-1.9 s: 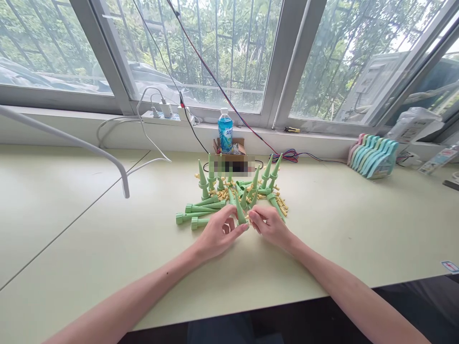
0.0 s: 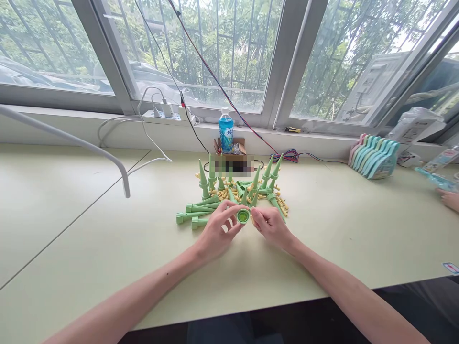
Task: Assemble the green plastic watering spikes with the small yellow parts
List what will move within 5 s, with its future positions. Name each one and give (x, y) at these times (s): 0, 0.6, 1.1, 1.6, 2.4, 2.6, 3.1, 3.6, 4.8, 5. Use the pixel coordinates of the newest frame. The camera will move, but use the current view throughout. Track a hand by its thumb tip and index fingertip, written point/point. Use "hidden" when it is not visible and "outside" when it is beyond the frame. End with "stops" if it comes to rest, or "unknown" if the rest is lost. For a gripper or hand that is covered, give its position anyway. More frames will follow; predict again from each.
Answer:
left hand: (244, 221)/(250, 213) (243, 214)/(238, 222) (245, 222)/(252, 214) (240, 209)/(238, 216) (245, 225)/(249, 215) (242, 222)/(247, 212) (243, 213)/(237, 232) (249, 224)/(241, 225) (244, 215)/(235, 226) (246, 219)/(239, 221)
right hand: (252, 209)/(261, 228) (251, 211)/(250, 221) (251, 210)/(261, 227) (254, 206)/(255, 220) (252, 208)/(262, 227) (253, 208)/(259, 227) (251, 210)/(252, 222) (250, 210)/(257, 225) (251, 210)/(252, 221) (251, 210)/(255, 224)

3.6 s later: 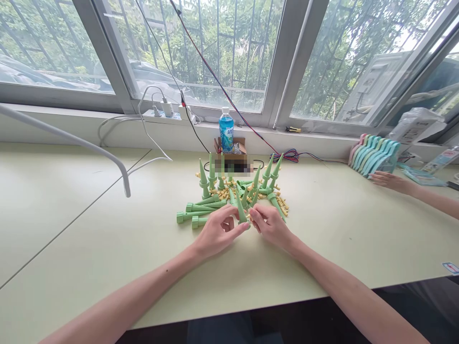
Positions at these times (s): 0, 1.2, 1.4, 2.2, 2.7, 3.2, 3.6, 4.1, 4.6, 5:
green plastic watering spike: (242, 213) (247, 222) (246, 222) (246, 217) (242, 215) (243, 216) (248, 212) (247, 223) (247, 215) (244, 213)
left hand: (249, 224)/(242, 225) (244, 214)/(235, 226) (247, 218)/(239, 220) (241, 219)/(242, 214) (246, 218)/(237, 229) (245, 223)/(248, 221) (242, 212)/(238, 221) (248, 220)/(240, 222) (241, 222)/(248, 212) (239, 210)/(235, 227)

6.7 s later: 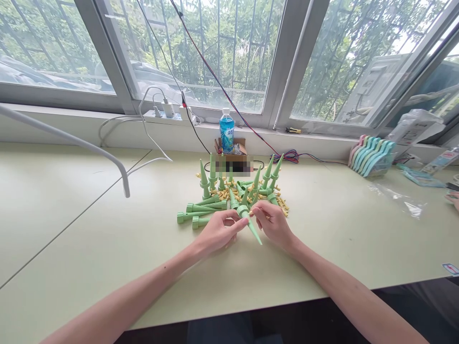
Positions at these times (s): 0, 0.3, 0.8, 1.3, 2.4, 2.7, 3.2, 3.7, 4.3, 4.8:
left hand: (248, 220)/(240, 230) (249, 224)/(240, 223) (244, 225)/(246, 218) (239, 208)/(236, 224) (243, 224)/(257, 211) (243, 211)/(239, 219) (249, 220)/(241, 228) (247, 227)/(246, 220) (239, 225)/(246, 218) (240, 210)/(239, 221)
right hand: (253, 207)/(254, 219) (252, 206)/(257, 221) (252, 207)/(258, 225) (254, 207)/(259, 222) (252, 207)/(257, 225) (257, 203)/(260, 218) (252, 208)/(259, 224) (253, 208)/(261, 226) (251, 211)/(259, 228) (254, 209)/(256, 224)

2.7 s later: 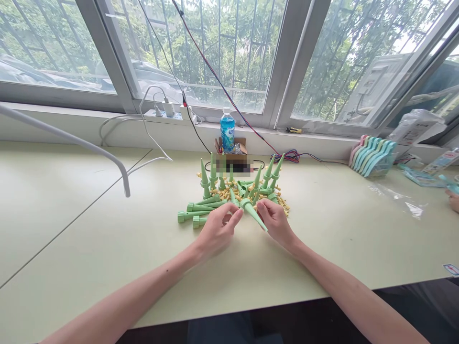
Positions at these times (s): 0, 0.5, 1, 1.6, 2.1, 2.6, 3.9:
green plastic watering spike: (252, 212) (250, 224) (247, 220) (248, 224) (246, 215) (245, 217) (248, 223)
left hand: (243, 211)/(240, 219) (249, 220)/(241, 227) (247, 227)/(247, 219) (239, 224)/(246, 218) (241, 210)/(239, 221) (249, 229)/(252, 213) (253, 229)/(243, 229)
right hand: (257, 203)/(260, 218) (253, 208)/(260, 223) (253, 207)/(261, 226) (251, 211)/(260, 228) (254, 209)/(257, 224) (251, 210)/(260, 228) (254, 208)/(260, 223)

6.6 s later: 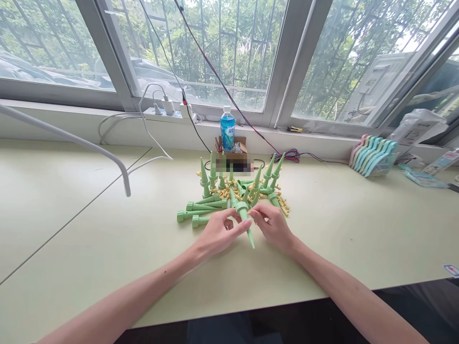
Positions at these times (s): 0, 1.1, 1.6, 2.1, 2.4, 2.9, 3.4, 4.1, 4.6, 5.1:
green plastic watering spike: (246, 221) (248, 215) (244, 222) (244, 215) (247, 211) (247, 223) (242, 215) (245, 209) (240, 211) (244, 206)
left hand: (250, 223)/(241, 228) (238, 207)/(240, 237) (246, 217)/(239, 238) (248, 224)/(250, 211) (239, 207)/(236, 228) (251, 226)/(243, 231) (247, 223)/(238, 223) (241, 214)/(242, 208) (244, 211)/(235, 224) (241, 209)/(238, 202)

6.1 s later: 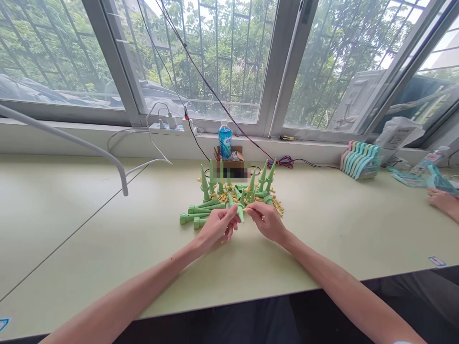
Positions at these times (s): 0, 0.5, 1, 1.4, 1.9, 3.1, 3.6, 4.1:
small yellow valve: (245, 209) (248, 213) (249, 213) (244, 217) (249, 211) (250, 218) (251, 213) (245, 216)
left hand: (238, 207)/(237, 227) (245, 224)/(237, 220) (235, 210)/(234, 229) (243, 220)/(235, 228) (237, 212)/(235, 220) (243, 227)/(241, 219) (237, 214)/(236, 221) (246, 222)/(244, 233)
right hand: (248, 209)/(247, 215) (249, 207)/(254, 224) (250, 209)/(252, 222) (247, 212)/(251, 225) (251, 207)/(256, 222) (250, 209)/(254, 227) (252, 208)/(254, 222) (248, 212)/(249, 222)

